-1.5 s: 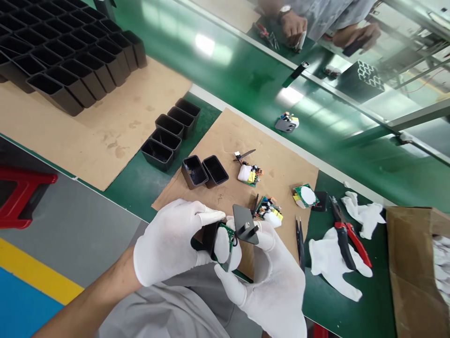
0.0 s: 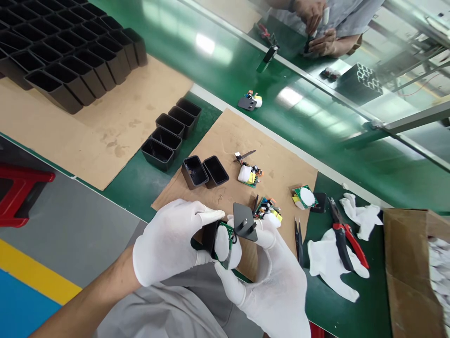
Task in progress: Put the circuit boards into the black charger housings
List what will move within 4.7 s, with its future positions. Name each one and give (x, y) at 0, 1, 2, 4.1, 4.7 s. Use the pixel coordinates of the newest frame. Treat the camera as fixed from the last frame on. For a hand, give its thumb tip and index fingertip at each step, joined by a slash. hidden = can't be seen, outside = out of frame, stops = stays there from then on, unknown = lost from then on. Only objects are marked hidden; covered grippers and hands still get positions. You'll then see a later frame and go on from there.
right hand: (224, 254)/(229, 231) (221, 252)/(229, 226) (220, 247)/(226, 225) (222, 263)/(234, 253) (220, 254)/(226, 232)

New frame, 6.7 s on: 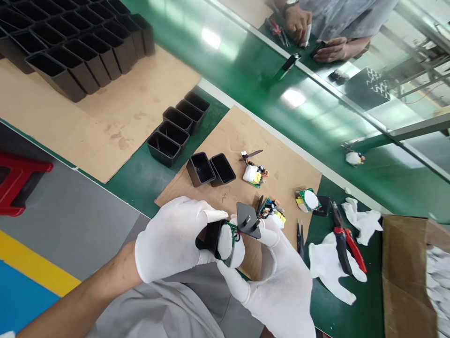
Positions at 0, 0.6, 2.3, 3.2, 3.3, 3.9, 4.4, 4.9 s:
black charger housing: (213, 238) (212, 238) (218, 248) (206, 241) (206, 240) (206, 240) (205, 239) (212, 244)
circuit board with black plug plate: (231, 239) (230, 240) hidden (233, 249) (233, 249) (232, 246) (230, 245) (248, 258)

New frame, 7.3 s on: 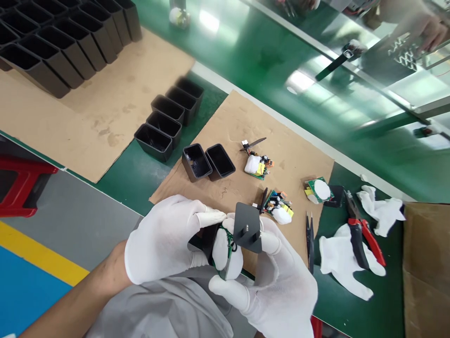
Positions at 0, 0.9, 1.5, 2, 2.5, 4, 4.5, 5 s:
black charger housing: (205, 241) (203, 240) (202, 237) (217, 240) hidden (231, 247) stops
circuit board with black plug plate: (229, 248) (224, 243) (224, 240) (259, 269) outside hidden hidden (322, 273)
left hand: (202, 242)/(226, 222) (199, 238)/(225, 228) (197, 239)/(221, 217) (220, 262)/(222, 212) outside/(201, 288) unknown
right hand: (202, 277)/(228, 236) (201, 263)/(221, 235) (199, 257)/(220, 227) (213, 286)/(247, 241) unknown

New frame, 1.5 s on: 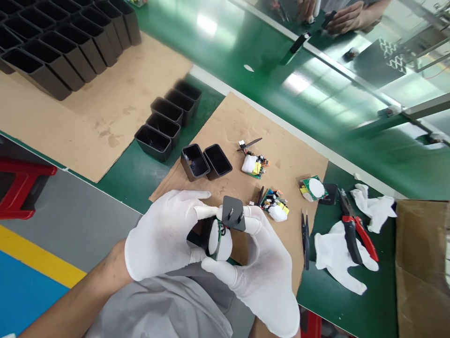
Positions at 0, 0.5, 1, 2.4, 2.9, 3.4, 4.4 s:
black charger housing: (201, 234) (215, 236) hidden (228, 242) (228, 242) (228, 242) (213, 237)
circuit board with black plug plate: (221, 235) (253, 259) (217, 316) hidden hidden (315, 266) (277, 239)
left hand: (196, 237)/(219, 215) (219, 258)/(220, 209) outside/(200, 276) unknown
right hand: (197, 252)/(218, 222) (211, 277)/(242, 234) unknown

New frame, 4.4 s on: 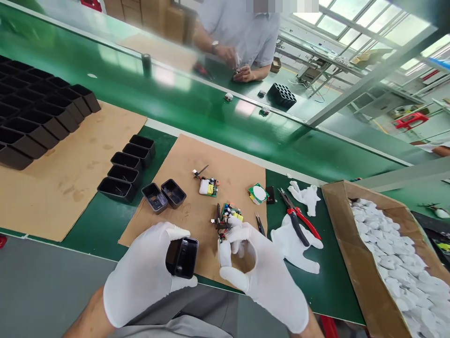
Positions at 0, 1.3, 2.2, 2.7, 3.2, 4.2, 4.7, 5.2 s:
circuit board with black plug plate: (226, 240) (192, 253) (189, 253) (187, 253) (186, 254) (194, 255) hidden hidden
left hand: (180, 270)/(187, 242) (192, 257)/(182, 252) (184, 257)/(183, 252) (179, 258)/(180, 255) (185, 259)/(183, 252) (185, 254)/(181, 249) (184, 256)/(176, 259) (186, 256)/(179, 257)
right hand: (220, 257)/(233, 252) (191, 280)/(197, 236) (183, 281)/(191, 236) (179, 272)/(187, 238) (179, 278)/(186, 234) (180, 292)/(194, 239) unknown

